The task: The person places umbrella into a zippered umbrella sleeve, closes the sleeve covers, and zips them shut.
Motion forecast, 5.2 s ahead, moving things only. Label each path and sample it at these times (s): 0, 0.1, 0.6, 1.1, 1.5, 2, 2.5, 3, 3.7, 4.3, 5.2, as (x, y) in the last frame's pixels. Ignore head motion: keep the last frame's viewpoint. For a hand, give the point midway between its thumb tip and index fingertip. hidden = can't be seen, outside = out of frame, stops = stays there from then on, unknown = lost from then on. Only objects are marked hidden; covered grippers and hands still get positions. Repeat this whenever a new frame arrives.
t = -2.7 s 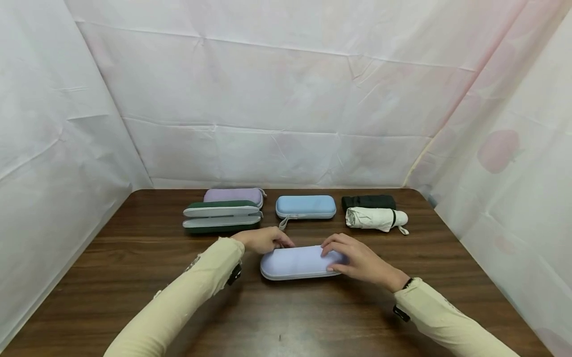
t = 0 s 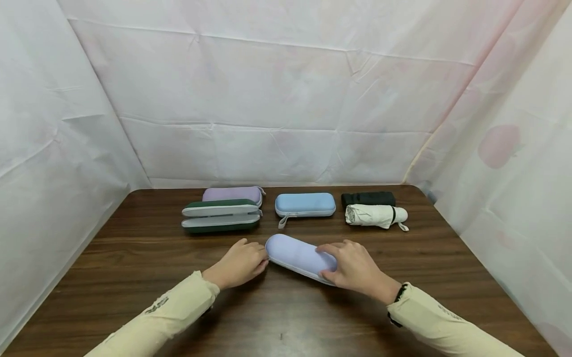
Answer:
lavender rounded umbrella case: (305, 260) (306, 260) (306, 260) (307, 264) (302, 269) (300, 273) (296, 275) (297, 273) (302, 267) stops
left hand: (263, 265) (265, 264) (278, 267) (284, 273) (278, 276) (275, 277) (269, 277) (260, 278) (255, 277) (258, 280) (272, 286)
right hand: (318, 264) (317, 264) (314, 265) (311, 256) (294, 258) (303, 263) (305, 265) (307, 261) (314, 262) stops

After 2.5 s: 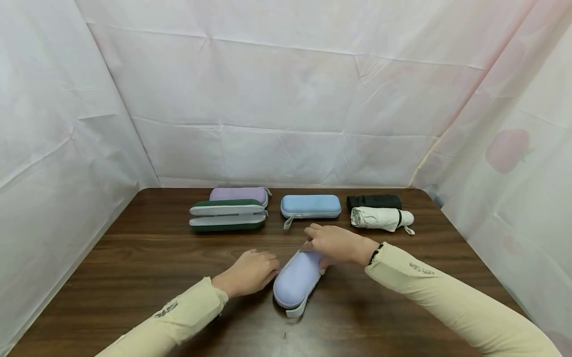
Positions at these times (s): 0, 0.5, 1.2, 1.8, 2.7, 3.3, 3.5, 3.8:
lavender rounded umbrella case: (300, 276) (302, 273) (307, 267) (309, 265) (310, 264) (312, 264) (314, 265) (316, 261)
left hand: (274, 277) (265, 277) (260, 276) (263, 279) (276, 285) (271, 269) (275, 265) (278, 263)
right hand: (310, 265) (312, 262) (319, 263) (319, 261) (318, 260) (334, 265) (340, 265) (340, 262)

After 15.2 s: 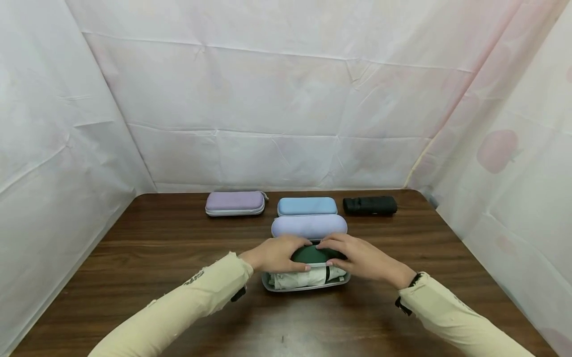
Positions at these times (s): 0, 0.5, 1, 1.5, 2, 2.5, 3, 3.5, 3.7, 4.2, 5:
left hand: (311, 259) (307, 274) (306, 278) (287, 257) (283, 261) (278, 260) (265, 263) (258, 267) (256, 272) (260, 280) (263, 277)
right hand: (321, 260) (323, 270) (321, 275) (320, 274) (319, 275) (319, 276) (319, 274) (319, 275) (320, 274) (320, 277) (317, 282)

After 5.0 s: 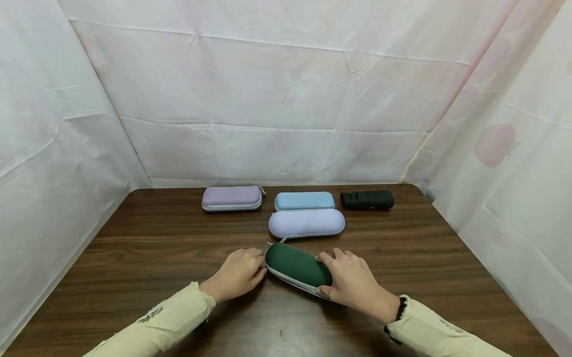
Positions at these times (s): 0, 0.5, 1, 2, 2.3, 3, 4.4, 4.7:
dark green umbrella case: (307, 272) (307, 274) (310, 278) (299, 288) (295, 283) (300, 272) (306, 269) (307, 268)
left hand: (261, 273) (265, 271) (265, 263) (275, 271) (274, 273) (261, 271) (273, 294) (276, 293)
right hand: (315, 277) (315, 279) (297, 274) (298, 276) (304, 273) (314, 269) stops

